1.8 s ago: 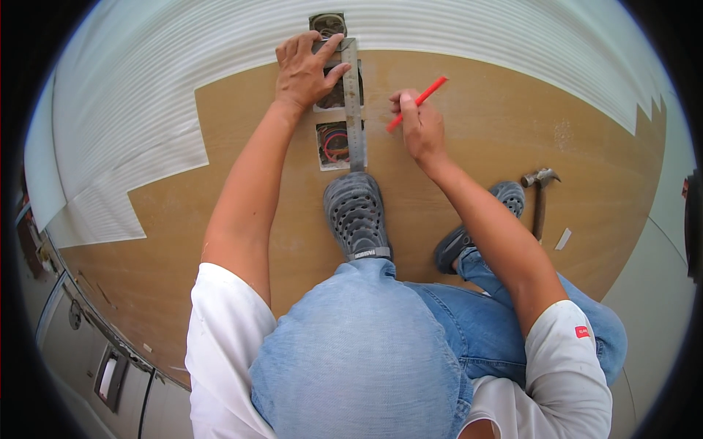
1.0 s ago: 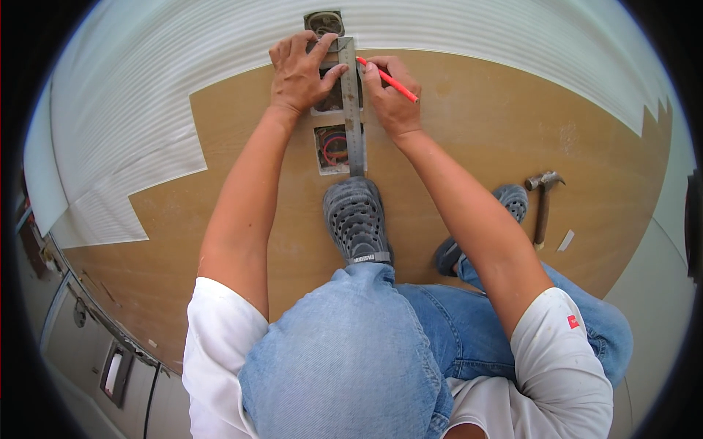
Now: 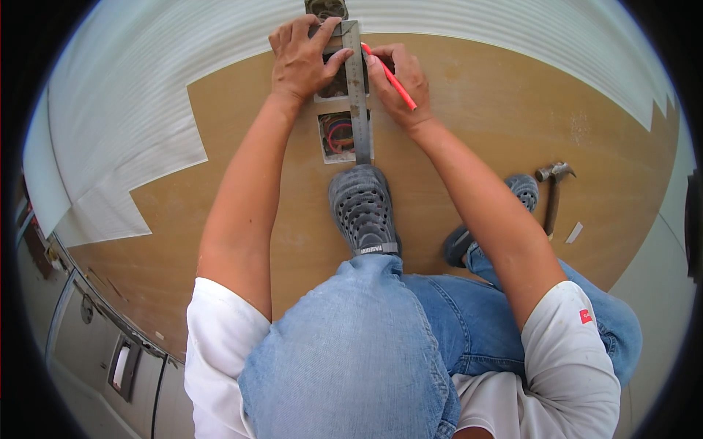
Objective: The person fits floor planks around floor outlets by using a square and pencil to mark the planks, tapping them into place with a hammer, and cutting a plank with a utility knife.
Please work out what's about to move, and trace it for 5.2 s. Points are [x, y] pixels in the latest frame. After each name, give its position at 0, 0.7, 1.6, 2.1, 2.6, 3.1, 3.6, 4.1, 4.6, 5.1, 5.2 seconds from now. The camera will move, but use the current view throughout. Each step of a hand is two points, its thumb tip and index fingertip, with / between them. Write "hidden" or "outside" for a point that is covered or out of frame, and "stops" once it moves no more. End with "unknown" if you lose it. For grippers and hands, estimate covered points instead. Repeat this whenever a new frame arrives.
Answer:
metal try square: [356, 83] hidden [358, 83] [357, 82] [352, 81] [298, 94] [298, 96] stops
red pencil: [390, 77] [392, 133] [392, 136] [395, 135] [402, 139] [406, 142] [372, 137] [334, 82] [339, 79] [331, 88] [334, 92]
right hand: [371, 59]/[378, 54] [376, 118]/[380, 108] [377, 117]/[380, 109] [380, 117]/[383, 110] [387, 122]/[388, 116] [390, 125]/[390, 117] [357, 120]/[351, 106] [317, 63]/[316, 59] [318, 65]/[315, 60] [315, 71]/[314, 69] [316, 73]/[316, 70]

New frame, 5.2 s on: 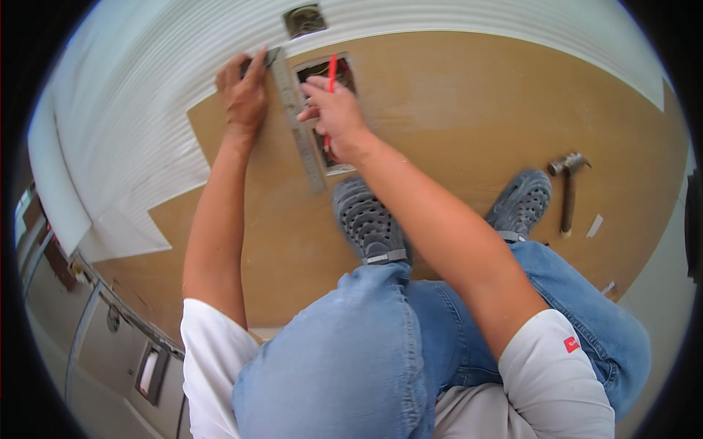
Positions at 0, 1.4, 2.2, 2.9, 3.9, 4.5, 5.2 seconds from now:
metal try square: [293, 112] [308, 108] [303, 107] [286, 98] [302, 110] stops
red pencil: [330, 101] [335, 100] [318, 120] [289, 110] [335, 96] [322, 105] [308, 120]
left hand: [263, 66]/[268, 47] [272, 61]/[278, 40] [271, 64]/[277, 43] [279, 74]/[266, 49] [288, 73]/[272, 48] stops
right hand: [308, 85]/[310, 81] [313, 111]/[316, 80] [316, 130]/[315, 105] [294, 124]/[307, 92] [317, 100]/[308, 94] [303, 99]/[303, 79] [295, 113]/[294, 90]

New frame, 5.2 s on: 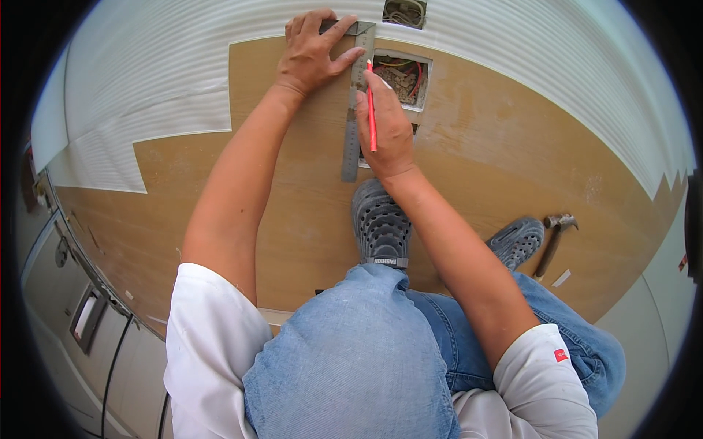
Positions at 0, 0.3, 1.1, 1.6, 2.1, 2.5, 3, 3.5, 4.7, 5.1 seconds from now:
red pencil: [371, 106] [359, 112] [357, 116] [380, 93] [387, 91] [382, 125] [378, 141] [379, 145] [411, 99] [407, 76]
left hand: [358, 48]/[357, 18] [359, 48]/[359, 17] [356, 49]/[356, 18] [357, 48]/[359, 17] [358, 47]/[360, 17] [359, 50]/[359, 19] [361, 48]/[361, 17] [359, 49]/[360, 18] [349, 40]/[352, 17] [345, 35]/[351, 16]
right hand: [360, 95]/[369, 72] [349, 103]/[357, 75] [347, 108]/[355, 79] [369, 77]/[377, 60] [375, 73]/[377, 61] [372, 109]/[372, 101] [371, 124]/[373, 111] [371, 125]/[372, 116] [395, 82]/[395, 73] [386, 58]/[386, 54]

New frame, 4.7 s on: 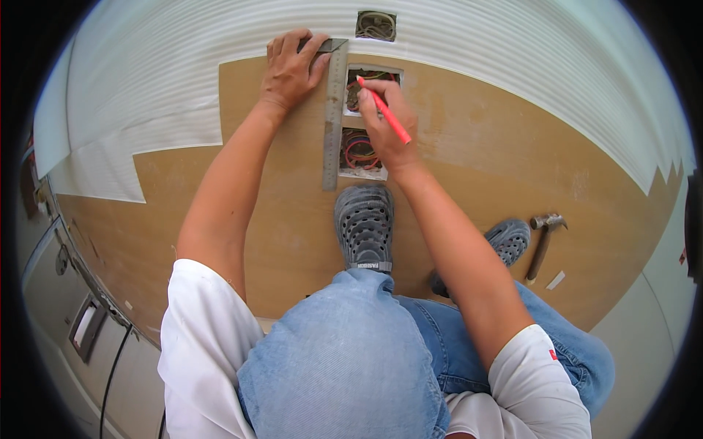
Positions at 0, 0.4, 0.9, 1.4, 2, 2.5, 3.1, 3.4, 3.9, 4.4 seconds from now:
metal try square: [334, 106] [336, 106] [336, 107] [335, 107] [182, 165] [239, 213] [296, 207] [297, 203] [290, 197] [337, 148]
red pencil: [383, 109] [380, 88] [395, 96] [561, 148] [474, 167] [420, 191] [393, 173] [393, 183] [382, 183] [388, 187]
left hand: [327, 56]/[329, 34] [323, 52]/[328, 33] [322, 51]/[328, 33] [319, 48]/[329, 32] [118, 123]/[123, 90] [193, 188]/[190, 163] [271, 162]/[272, 148] [269, 156]/[267, 143] [263, 158]/[261, 143] [314, 94]/[321, 78]
right hand: [367, 94]/[368, 85] [358, 72]/[359, 68] [376, 75]/[375, 72] [547, 132]/[540, 121] [470, 171]/[456, 161] [421, 190]/[405, 177] [399, 174]/[390, 165] [400, 185]/[392, 170] [386, 186]/[381, 173] [390, 189]/[379, 172]

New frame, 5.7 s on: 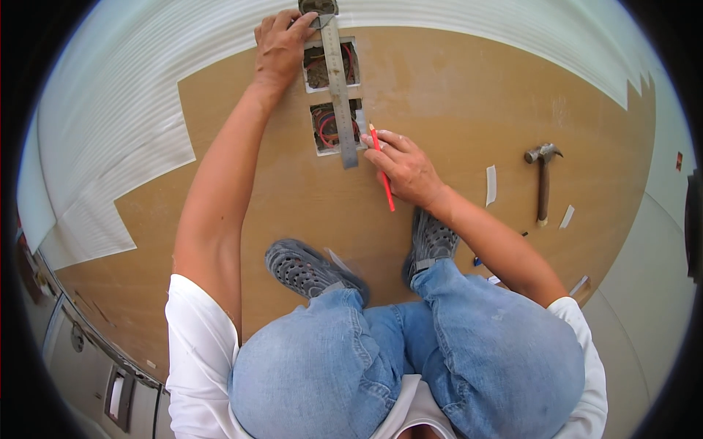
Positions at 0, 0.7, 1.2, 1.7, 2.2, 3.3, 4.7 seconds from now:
red pencil: [382, 167] [383, 167] [383, 167] [381, 175] [380, 191] [371, 147] [397, 133]
left hand: [310, 28]/[317, 12] [323, 24]/[327, 10] [317, 27]/[327, 10] [316, 28]/[329, 9] [332, 33]/[327, 10] [338, 70]/[321, 11] [320, 33]/[305, 15]
right hand: [383, 167]/[370, 153] [385, 167]/[369, 153] [385, 166]/[369, 153] [381, 173]/[368, 163] [380, 187]/[370, 177] [378, 146]/[369, 141] [392, 127]/[361, 114]

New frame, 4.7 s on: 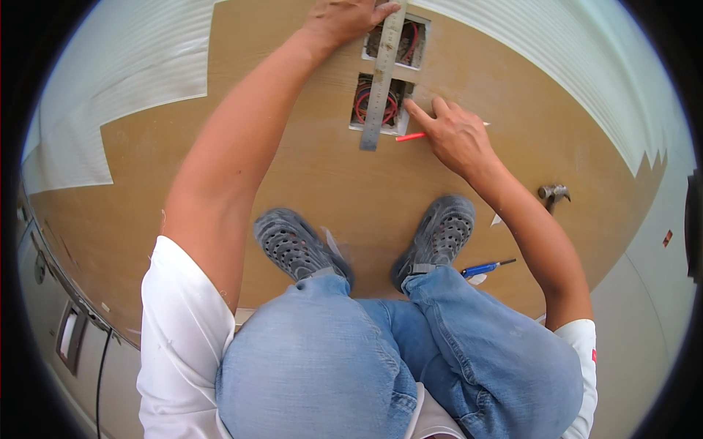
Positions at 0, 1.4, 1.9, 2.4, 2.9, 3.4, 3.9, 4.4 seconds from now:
metal try square: [384, 66] [388, 66] [396, 68] [401, 71] [404, 70] [404, 72] [402, 73] [398, 75]
red pencil: [437, 132] [428, 129] [436, 136] [424, 152] [425, 156] [428, 154] [431, 151] [424, 188]
left hand: [394, 5]/outside [398, 25]/outside [404, 33]/outside [408, 33]/outside [412, 33]/outside [410, 35]/outside [409, 50]/outside [405, 47]/outside
right hand: [434, 124]/[407, 101] [432, 126]/[411, 102] [433, 130]/[410, 102] [419, 146]/[397, 117] [419, 153]/[397, 120] unknown

